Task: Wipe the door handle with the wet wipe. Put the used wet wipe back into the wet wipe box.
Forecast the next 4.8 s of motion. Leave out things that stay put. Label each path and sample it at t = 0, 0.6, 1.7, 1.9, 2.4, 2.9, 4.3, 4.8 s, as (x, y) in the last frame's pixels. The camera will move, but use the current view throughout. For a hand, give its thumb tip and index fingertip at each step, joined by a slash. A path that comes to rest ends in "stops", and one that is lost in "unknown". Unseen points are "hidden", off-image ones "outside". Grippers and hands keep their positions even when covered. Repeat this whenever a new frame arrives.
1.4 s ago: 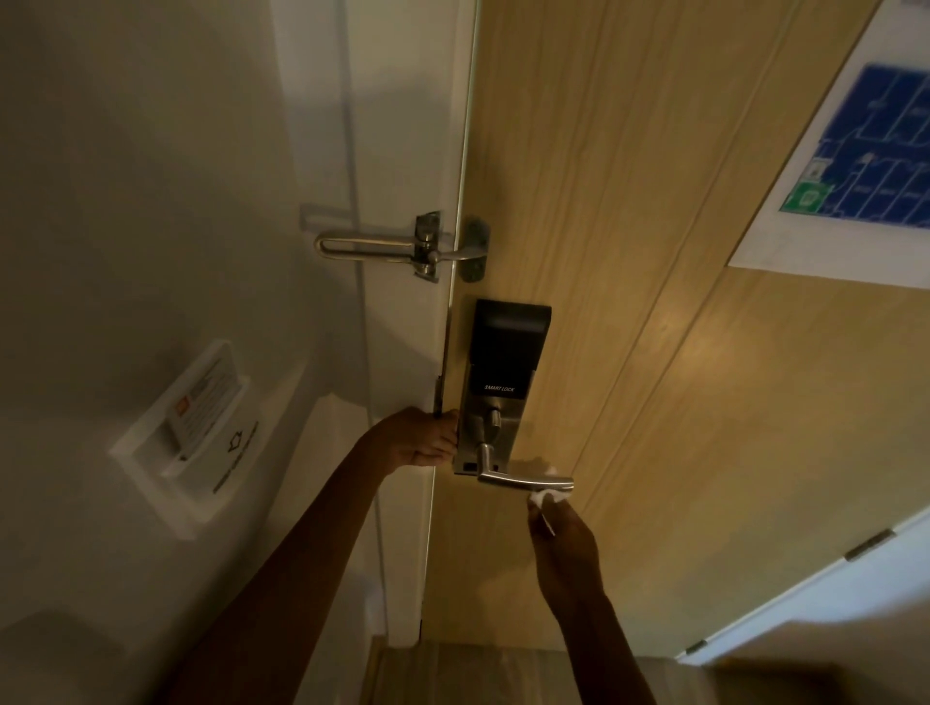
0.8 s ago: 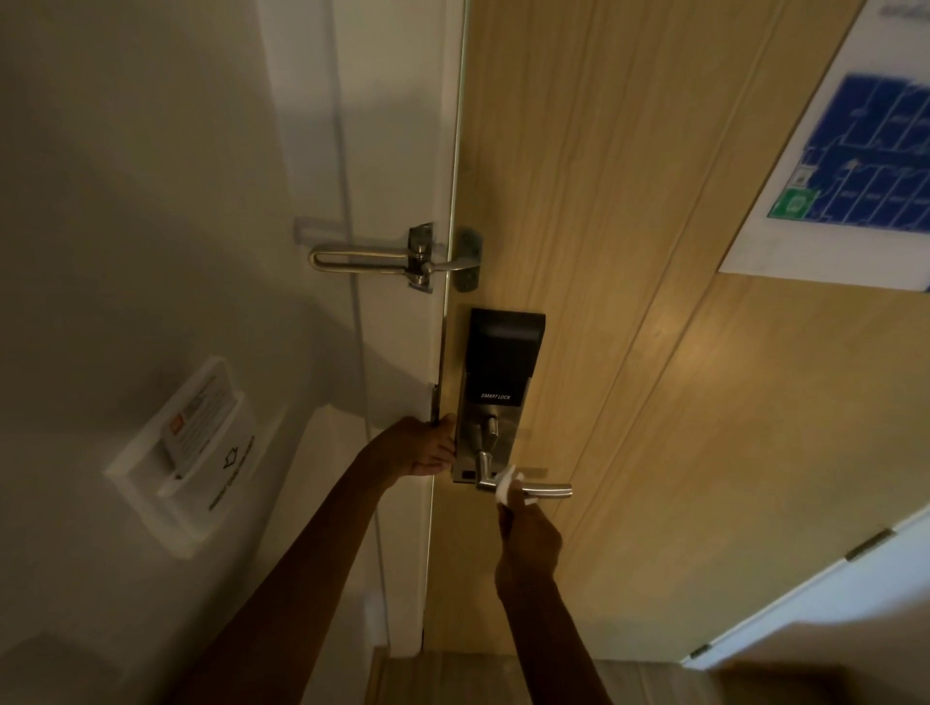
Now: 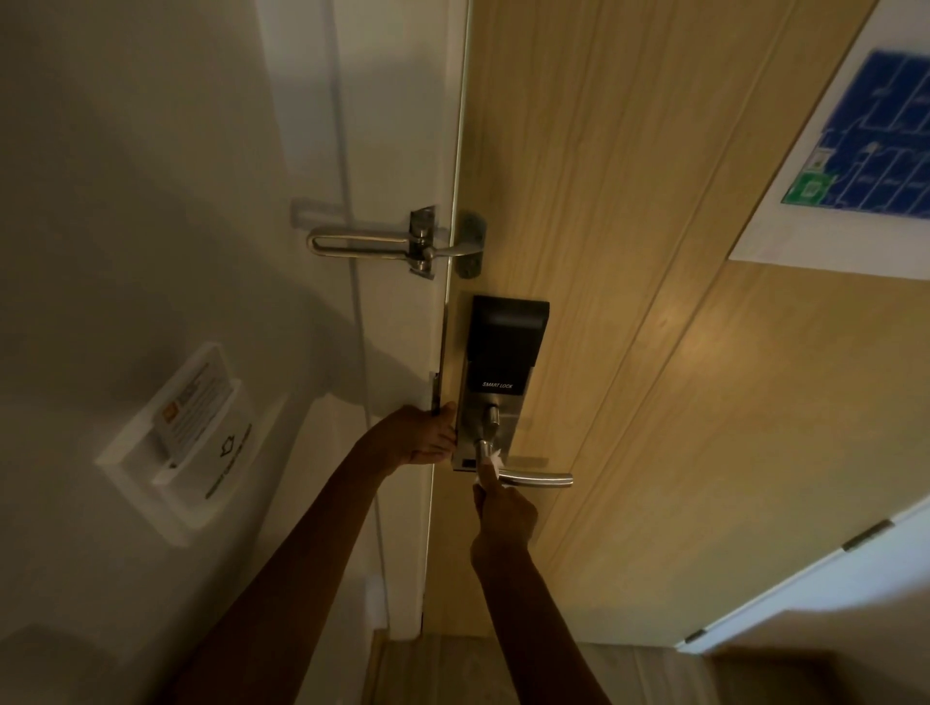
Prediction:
white wet wipe: (496, 464) (531, 472) (578, 471) (581, 476) (578, 482) (574, 466) outside outside
left hand: (456, 406)/(458, 442) (457, 410)/(458, 440) (458, 409)/(457, 439) (458, 407)/(457, 437) (454, 409)/(456, 436) (458, 421)/(459, 444) (826, 619)/(793, 604) outside
right hand: (479, 469)/(480, 481) (518, 474)/(515, 484) (572, 477)/(573, 478) (571, 473)/(570, 475) (570, 478)/(571, 484) (560, 465)/(567, 472) outside outside

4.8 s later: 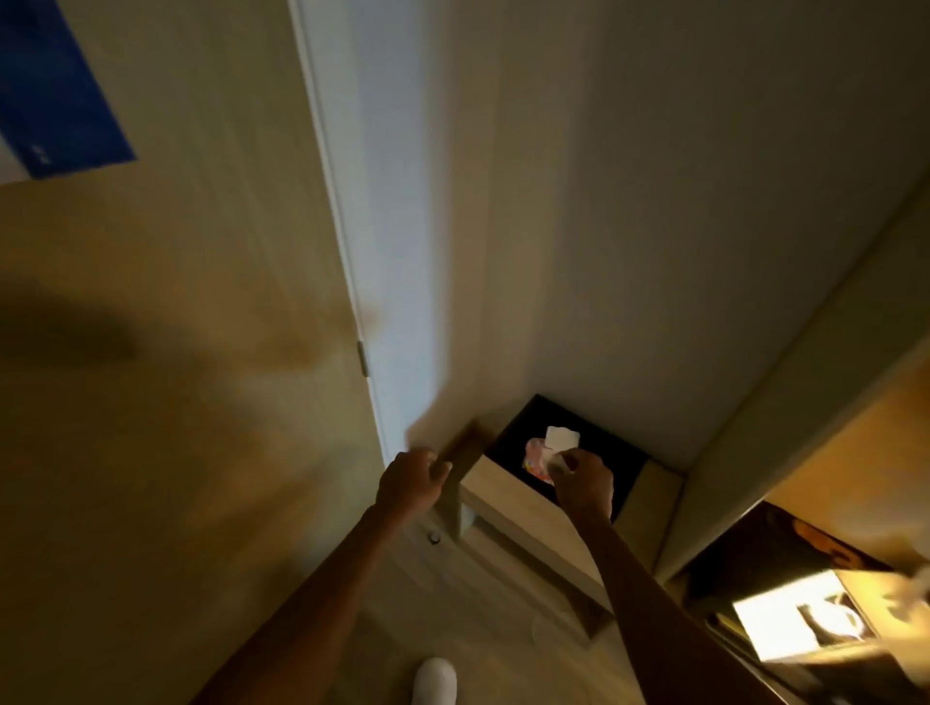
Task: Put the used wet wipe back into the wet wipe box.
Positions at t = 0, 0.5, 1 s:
white wet wipe: (557, 464) (618, 452) (637, 450)
left hand: (449, 460)/(435, 456) (519, 422)/(509, 418) (548, 412)/(539, 404)
right hand: (549, 457)/(553, 457) (616, 447)/(615, 457) (635, 453)/(639, 453)

